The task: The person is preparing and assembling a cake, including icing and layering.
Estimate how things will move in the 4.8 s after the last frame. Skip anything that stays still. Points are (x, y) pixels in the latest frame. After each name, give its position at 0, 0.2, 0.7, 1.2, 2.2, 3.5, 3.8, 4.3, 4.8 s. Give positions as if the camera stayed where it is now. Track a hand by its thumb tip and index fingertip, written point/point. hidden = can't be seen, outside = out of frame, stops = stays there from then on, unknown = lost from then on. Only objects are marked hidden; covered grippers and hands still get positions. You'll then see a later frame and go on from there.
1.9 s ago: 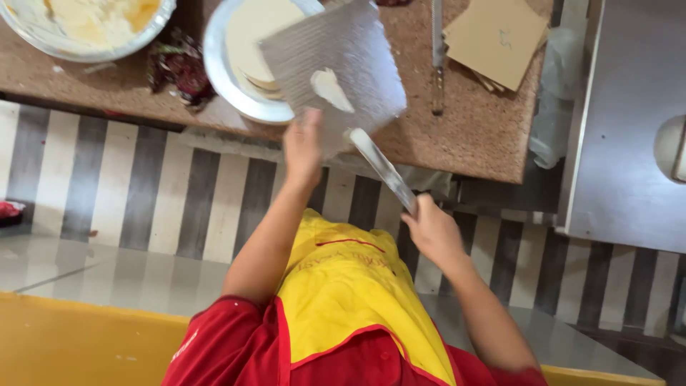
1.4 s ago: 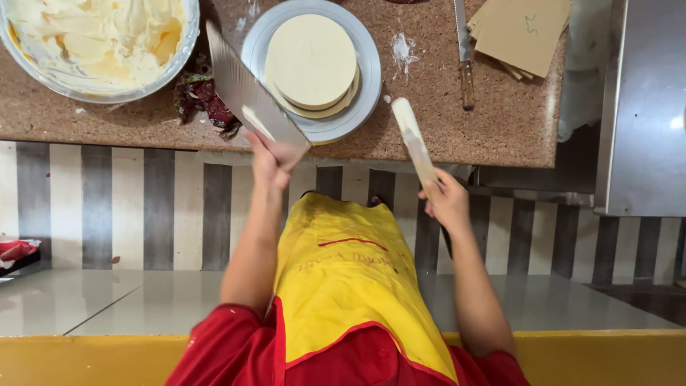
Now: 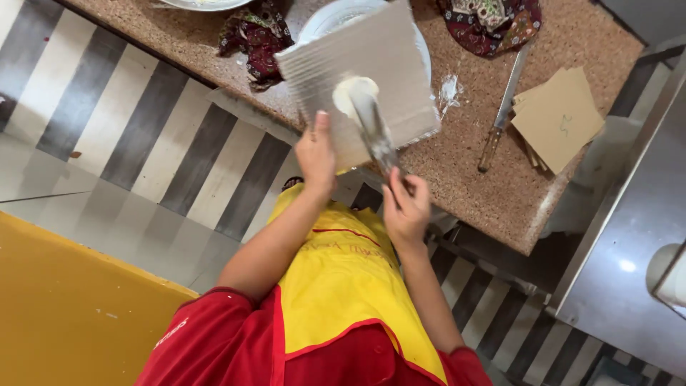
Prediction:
black-handled icing spatula: (386, 159) (380, 178) (398, 184) (401, 168) (465, 295) (521, 378) (535, 384) (513, 303) (489, 166)
square silver cake board: (359, 88) (337, 73) (282, 58) (196, 58) (552, 245) (648, 261) (645, 261) (664, 283) (664, 283)
smooth cream-frosted round cake: (393, 57) (393, 57) (393, 57) (403, 77) (546, 235) (653, 258) (655, 258) (667, 280) (667, 280)
left hand: (319, 112)/(328, 130) (306, 103)/(322, 113) (264, 107)/(285, 94) (185, 118)/(207, 95) (463, 184)/(459, 206) (547, 233)/(558, 222) (560, 241)/(563, 231) (443, 196)/(445, 198) (362, 64)/(368, 74)
right hand: (384, 188)/(393, 170) (391, 213)/(395, 196) (402, 178)/(397, 169) (406, 162)/(399, 154) (471, 295)/(469, 281) outside outside (510, 322)/(508, 312) (484, 182)/(500, 162)

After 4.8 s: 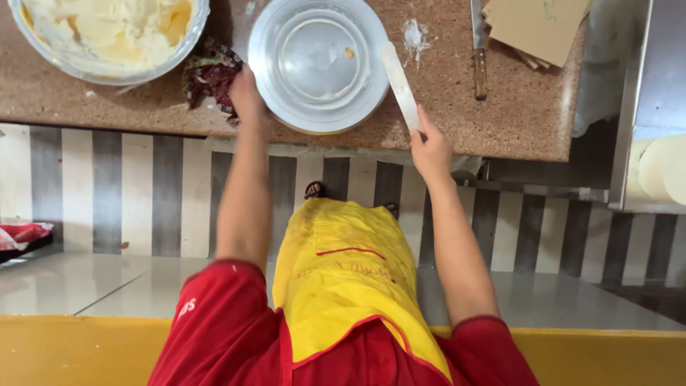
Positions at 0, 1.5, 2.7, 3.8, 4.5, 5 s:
black-handled icing spatula: (411, 116) (311, 172) (37, 130) (133, 158) (444, 145) (512, 92)
round layered yellow sponge cake: hidden hidden outside (35, 103) (448, 57) outside
silver cake turntable with purple base: (319, 59) (319, 59) (319, 59) (319, 59) (319, 59) outside
left hand: (249, 68)/(262, 74) (231, 258)/(238, 255) (205, 312)/(209, 312) (111, 232)/(121, 228) (370, 75)/(374, 81) outside
right hand: (413, 134)/(420, 107) (317, 176)/(309, 171) (36, 127)/(28, 124) (137, 158)/(138, 150) (451, 153)/(448, 140) (520, 101)/(515, 92)

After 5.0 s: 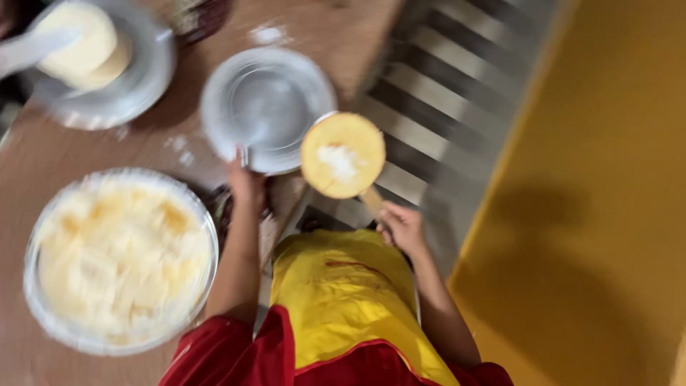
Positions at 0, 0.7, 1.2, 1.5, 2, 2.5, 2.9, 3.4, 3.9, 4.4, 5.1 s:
black-handled icing spatula: (375, 204) (336, 173) (380, 125) (370, 141) (371, 151) (397, 188) (372, 193) (395, 200) (377, 204) (385, 194) (287, 236)
round layered yellow sponge cake: (342, 155) (285, 106) (300, 103) (312, 97) (309, 107) (285, 125) (306, 125) (299, 123) (282, 123) (386, 130) (386, 130)
silver cake turntable with purple base: (269, 109) (280, 109) (295, 103) (311, 100) (304, 107) (276, 132) (288, 133) (296, 128) (282, 127) (372, 137) (372, 137)
crumpled maroon patterned cloth: (227, 206) (227, 206) (227, 206) (227, 206) (227, 206) (227, 206) (227, 206) (227, 206) (227, 206) (187, 203) (216, 219)
left hand: (238, 144)/(244, 136) (292, 149)/(237, 128) (269, 171)/(239, 168) (283, 173)/(277, 171) (289, 171)/(301, 174) (239, 186)/(244, 172) (251, 185)/(253, 173) (280, 201)/(276, 197) (216, 174)/(225, 161) (213, 192)/(210, 196) (251, 231)/(254, 219)
right hand: (384, 209)/(379, 201) (330, 162)/(326, 168) (377, 148)/(382, 125) (372, 156)/(375, 139) (369, 160)/(371, 141) (411, 192)/(401, 184) (374, 192)/(365, 185) (407, 205)/(401, 195) (386, 206)/(379, 198) (405, 197)/(392, 189) (273, 231)/(267, 230)

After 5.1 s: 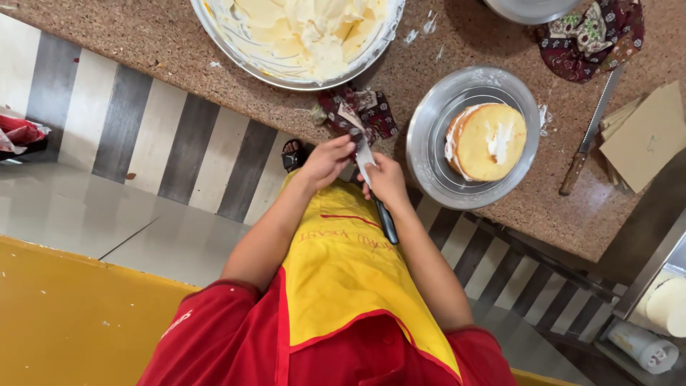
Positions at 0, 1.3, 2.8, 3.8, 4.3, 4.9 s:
black-handled icing spatula: (371, 177) (427, 170) (396, 160) (422, 139) (387, 156) (458, 195)
round layered yellow sponge cake: (487, 142) (487, 142) (487, 142) (487, 142) (487, 142) (517, 145)
silver cake turntable with purple base: (473, 137) (473, 137) (473, 137) (473, 137) (473, 137) (500, 139)
crumpled maroon patterned cloth: (357, 114) (333, 91) stops
left hand: (350, 144)/(359, 137) (393, 168)/(401, 151) (349, 149)/(347, 128) (311, 134)/(305, 119) (325, 147)/(320, 123) (387, 148)/(390, 129)
right hand: (368, 162)/(361, 156) (442, 186)/(430, 175) (407, 162)/(400, 153) (440, 157)/(424, 137) (397, 158)/(388, 149) (443, 216)/(460, 208)

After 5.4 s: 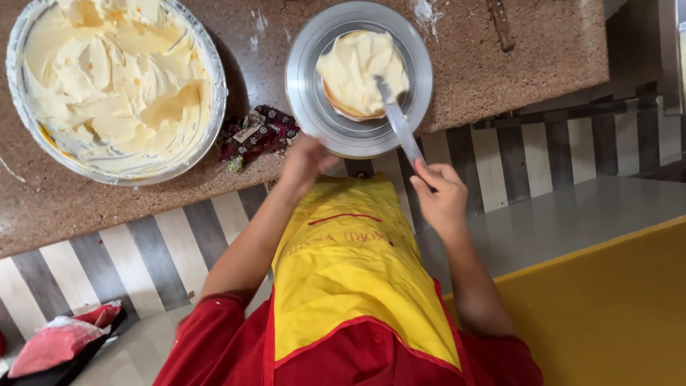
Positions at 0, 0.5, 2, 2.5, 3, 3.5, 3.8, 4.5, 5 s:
black-handled icing spatula: (409, 145) (427, 146) (424, 148) (426, 155) (426, 153) (428, 151) (425, 154) (330, 152) (333, 168)
round layered yellow sponge cake: (362, 74) (381, 74) (393, 84) (413, 101) (403, 102) (415, 104) (396, 103) (431, 105) (431, 105)
silver cake turntable with purple base: (359, 80) (374, 80) (387, 91) (407, 104) (396, 106) (408, 105) (391, 105) (419, 110) (419, 110)
left hand: (322, 137)/(328, 136) (302, 125)/(311, 123) (362, 215)/(361, 215) (342, 188)/(347, 180) (295, 136)/(298, 141) (371, 218)/(373, 217) (313, 158)/(317, 156) (314, 167)/(305, 145) (293, 181)/(279, 175)
right hand: (417, 176)/(422, 159) (430, 178)/(438, 162) (426, 180)/(430, 161) (428, 187)/(432, 169) (427, 184)/(431, 166) (427, 183)/(433, 165) (424, 186)/(430, 167) (364, 181)/(349, 160) (347, 171)/(339, 165)

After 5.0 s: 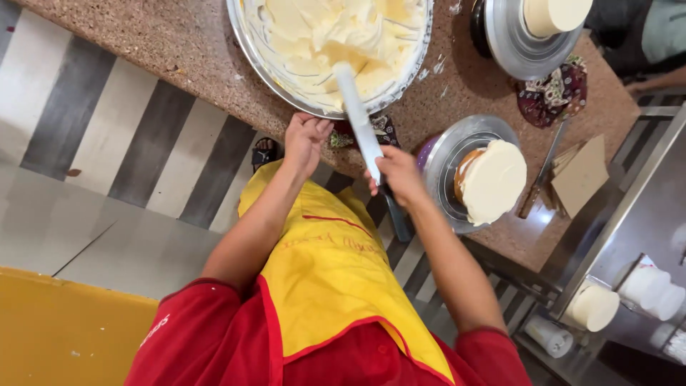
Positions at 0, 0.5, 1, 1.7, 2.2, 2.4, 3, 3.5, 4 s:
black-handled icing spatula: (371, 152) (461, 92) (378, 125) (378, 133) (535, 183) (535, 184) (531, 206) (536, 172) (514, 188)
round layered yellow sponge cake: (491, 182) (491, 182) (491, 182) (491, 182) (474, 175) (472, 179) (471, 175) (467, 172) (465, 153)
silver cake turntable with purple base: (469, 174) (469, 174) (469, 174) (469, 174) (455, 168) (456, 172) (458, 170) (456, 162) (451, 146)
left hand: (322, 130)/(313, 114) (314, 136)/(307, 116) (342, 152)/(346, 139) (383, 189)/(386, 182) (398, 176)/(412, 163) (399, 176)/(411, 164) (401, 188)/(409, 176) (406, 198)/(409, 186) (406, 141)/(410, 121)
right hand: (382, 164)/(375, 154) (455, 101)/(450, 93) (394, 133)/(387, 120) (391, 136)/(380, 131) (507, 182)/(512, 174) (509, 188)/(512, 174) (512, 207)/(517, 208) (518, 174)/(516, 160) (504, 194)/(495, 178)

